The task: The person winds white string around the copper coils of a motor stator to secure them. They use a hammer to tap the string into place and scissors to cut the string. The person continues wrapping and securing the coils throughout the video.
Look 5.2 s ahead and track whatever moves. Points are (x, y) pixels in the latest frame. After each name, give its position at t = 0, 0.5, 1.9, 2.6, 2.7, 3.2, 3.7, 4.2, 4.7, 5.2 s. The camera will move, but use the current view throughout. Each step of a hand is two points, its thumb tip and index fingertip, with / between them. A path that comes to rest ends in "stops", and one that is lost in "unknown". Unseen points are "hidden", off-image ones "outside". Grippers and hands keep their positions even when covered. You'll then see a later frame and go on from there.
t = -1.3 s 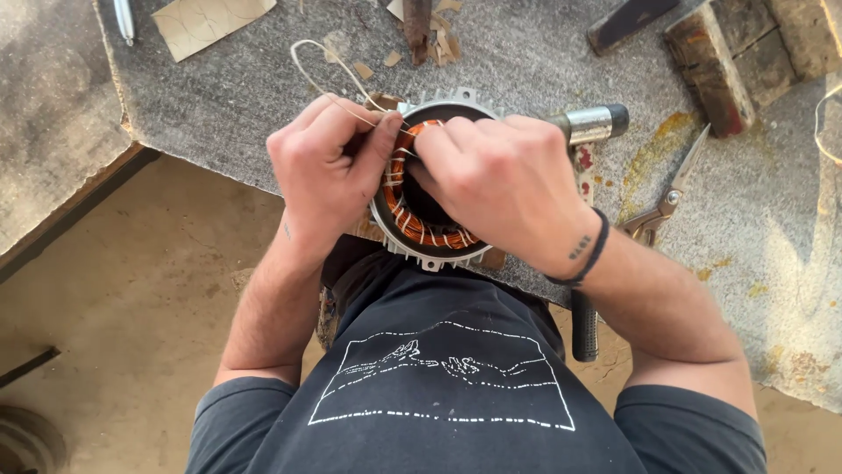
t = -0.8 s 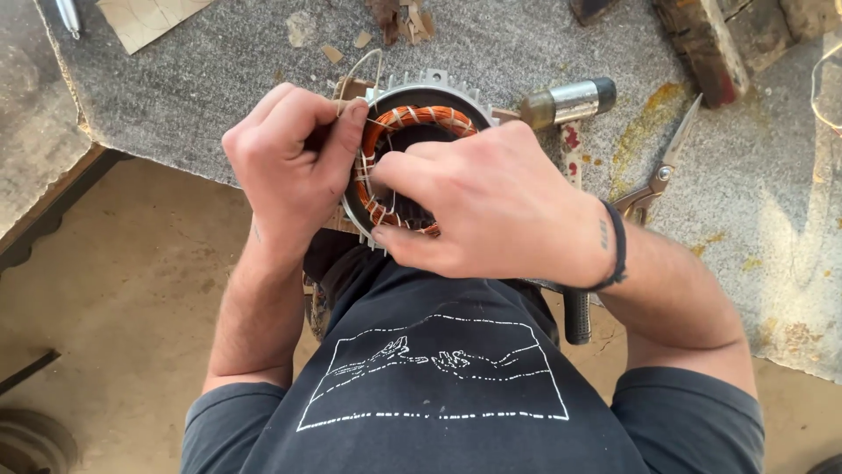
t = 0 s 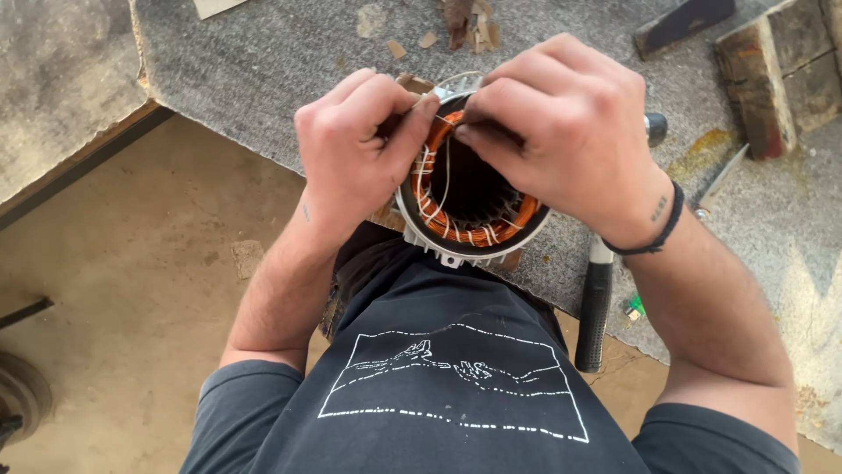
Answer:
motor stator with copper coils: (474, 174) (477, 176) (490, 174) (483, 170) (485, 168) (488, 163) (474, 162) (465, 172) (464, 165) (468, 153)
white string: (445, 147) (442, 155) (446, 143) (465, 239) (460, 233) (436, 211) (433, 204) (433, 243) (435, 233) (399, 172)
left hand: (431, 93)/(406, 111) (427, 95)/(410, 107) (459, 176)/(444, 166) (461, 298)/(463, 281) (456, 311)/(443, 292) (416, 253)/(423, 239) (418, 265)/(423, 247) (405, 295)/(417, 275) (429, 266)/(433, 245) (376, 279)/(363, 254)
right hand: (474, 131)/(479, 120) (465, 123)/(483, 98) (459, 127)/(438, 86) (457, 124)/(442, 79) (458, 123)/(442, 79) (464, 123)/(457, 73) (442, 218)/(442, 188) (440, 258)/(474, 233) (456, 238)/(497, 229) (464, 209)/(501, 215)

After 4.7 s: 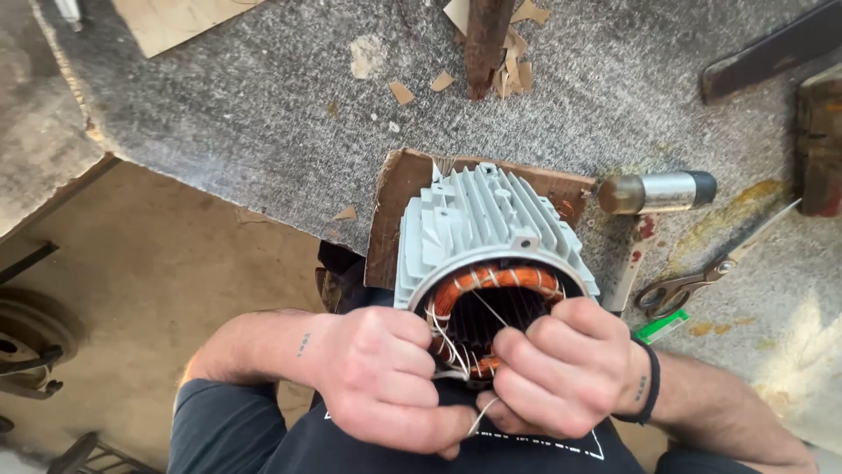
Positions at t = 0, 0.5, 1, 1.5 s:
motor stator with copper coils: (492, 270) (499, 281) (486, 303) (487, 290)
white string: (460, 375) (424, 303) (472, 297) (482, 290)
left hand: (456, 433)/(461, 414) (403, 408)/(392, 410) (473, 338)/(482, 305) (472, 349)/(483, 315)
right hand: (480, 375)/(521, 364) (491, 355)/(527, 356) (487, 367)/(517, 364) (483, 372)/(519, 372)

